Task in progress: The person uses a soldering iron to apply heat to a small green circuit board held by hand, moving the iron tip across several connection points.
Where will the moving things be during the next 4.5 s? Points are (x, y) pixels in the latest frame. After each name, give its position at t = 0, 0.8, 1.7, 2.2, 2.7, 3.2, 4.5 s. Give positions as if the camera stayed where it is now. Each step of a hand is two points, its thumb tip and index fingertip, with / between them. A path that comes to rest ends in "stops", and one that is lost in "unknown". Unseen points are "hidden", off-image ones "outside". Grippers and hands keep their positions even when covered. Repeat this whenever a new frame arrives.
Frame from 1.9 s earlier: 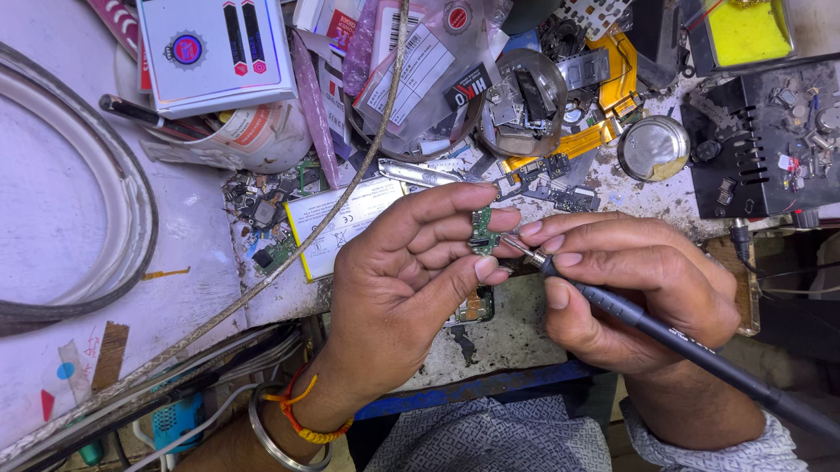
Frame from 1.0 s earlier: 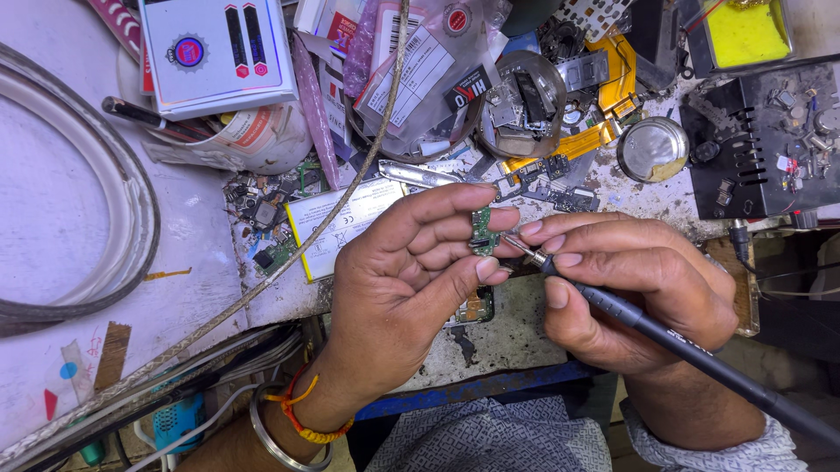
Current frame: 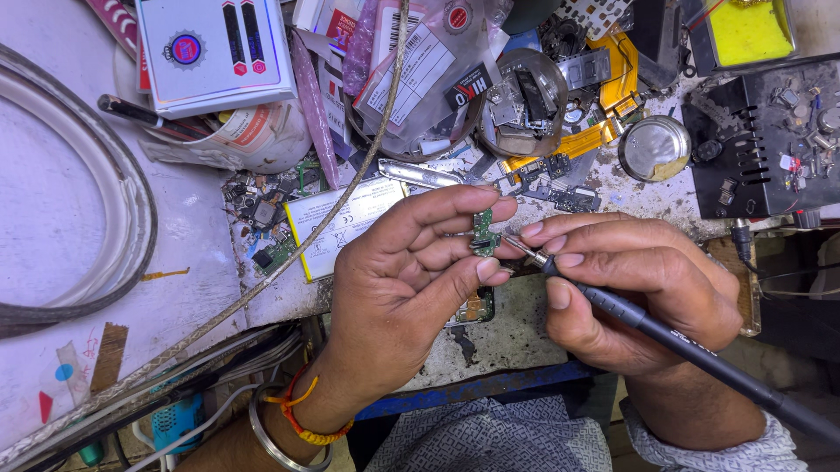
right hand: (546, 276)/(581, 257) (547, 280)/(580, 257) (544, 285)/(576, 257) (555, 280)/(587, 262) (559, 282)/(588, 265) (565, 288)/(588, 271) (558, 278)/(584, 264)

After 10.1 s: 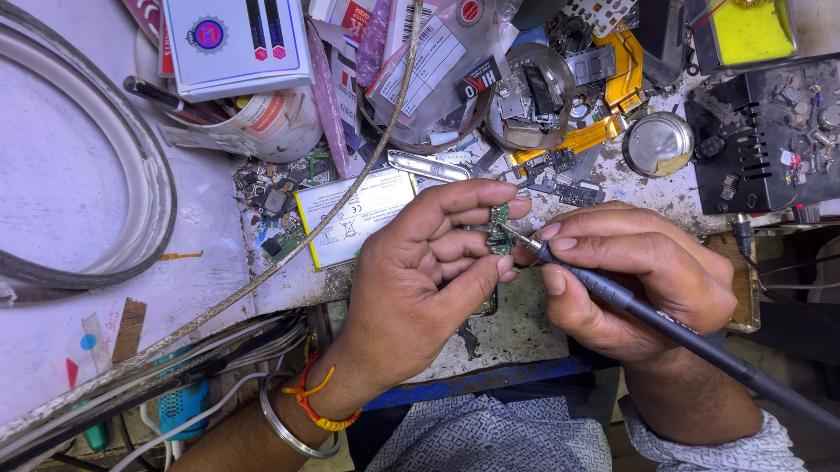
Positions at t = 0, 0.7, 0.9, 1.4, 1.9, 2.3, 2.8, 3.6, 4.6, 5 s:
small green circuit board: (500, 229) (501, 229) (501, 229) (500, 229) (499, 230) (498, 230) (498, 229) (511, 235) (519, 240) (518, 242)
black-handled soldering iron: (665, 325) (668, 321) (667, 323) (663, 323) (662, 324) (661, 324) (695, 325) (641, 300) (627, 301) (622, 300)
left hand: (501, 263)/(504, 189) (499, 264)/(505, 191) (498, 264)/(505, 191) (499, 264)/(505, 191) (499, 264)/(503, 191) (498, 266)/(502, 189) (493, 263)/(512, 194) (480, 245)/(487, 196) (498, 253)/(491, 230) (501, 260)/(507, 246)
right hand: (544, 265)/(574, 240) (551, 259)/(579, 236) (548, 261)/(576, 238) (544, 263)/(574, 237) (542, 261)/(573, 239) (541, 266)/(570, 240) (596, 279)/(628, 242) (536, 241)/(589, 230) (528, 252)/(571, 238) (524, 258)/(566, 242)

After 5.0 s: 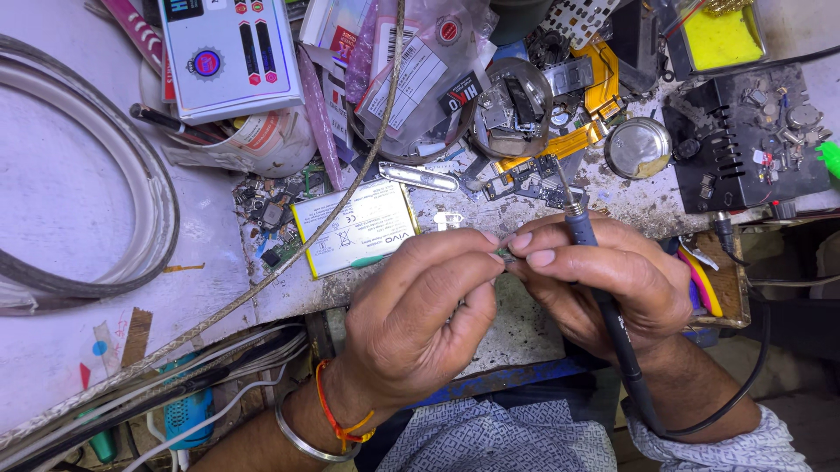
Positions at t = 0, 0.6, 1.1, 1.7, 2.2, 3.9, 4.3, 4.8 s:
small green circuit board: (505, 253) (502, 250) (477, 237) (484, 235) stops
black-handled soldering iron: (609, 307) (632, 306) (658, 344) (635, 342) (623, 346) stops
left hand: (490, 270)/(493, 258) (484, 265)/(478, 253) (465, 248)/(456, 234) (467, 249)/(455, 237) stops
right hand: (514, 267)/(552, 252) (554, 257)/(583, 236) (578, 301)/(608, 260) (547, 288)/(578, 261) (529, 288)/(558, 270) stops

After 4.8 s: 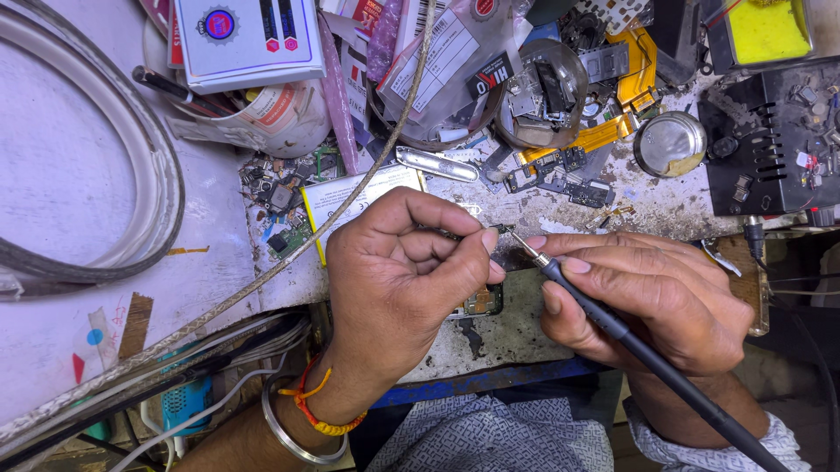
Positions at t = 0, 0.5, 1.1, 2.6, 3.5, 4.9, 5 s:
small green circuit board: (497, 229) (498, 229) (497, 231) (521, 242) (524, 251) (489, 237) (490, 237)
black-handled soldering iron: (640, 349) (640, 349) (639, 350) (639, 309) stops
left hand: (483, 240)/(468, 230) (483, 242)/(468, 231) (483, 241)/(468, 231) (507, 260)/(494, 249) (510, 259)/(504, 244) (489, 250)/(497, 212) (488, 249)/(496, 211)
right hand: (544, 279)/(578, 262) (544, 277)/(578, 262) (542, 281)/(576, 263) (546, 255)/(586, 227) (530, 262)/(588, 246) (556, 241)/(585, 232) (559, 246)/(589, 234)

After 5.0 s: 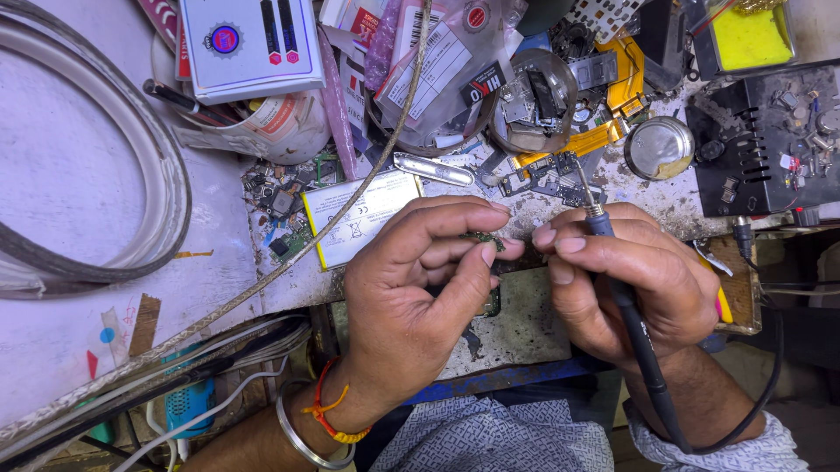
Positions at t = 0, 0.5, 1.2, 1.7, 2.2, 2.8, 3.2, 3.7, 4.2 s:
black-handled soldering iron: (627, 309) (708, 321) (684, 316) (679, 313) (678, 312) (678, 310) (668, 305) stops
left hand: (487, 253)/(494, 217) (483, 249)/(504, 207) (489, 254)/(511, 221) (493, 258)/(513, 225) (485, 253)/(506, 221) (485, 254)/(505, 218) (489, 261)/(511, 228) stops
right hand: (556, 249)/(584, 238) (628, 300)/(670, 257) (589, 287)/(610, 264) (581, 281)/(604, 256) (583, 280)/(606, 253) (583, 279)/(608, 253) (572, 272)/(592, 250) (567, 270)/(586, 248) (566, 268)/(584, 247)

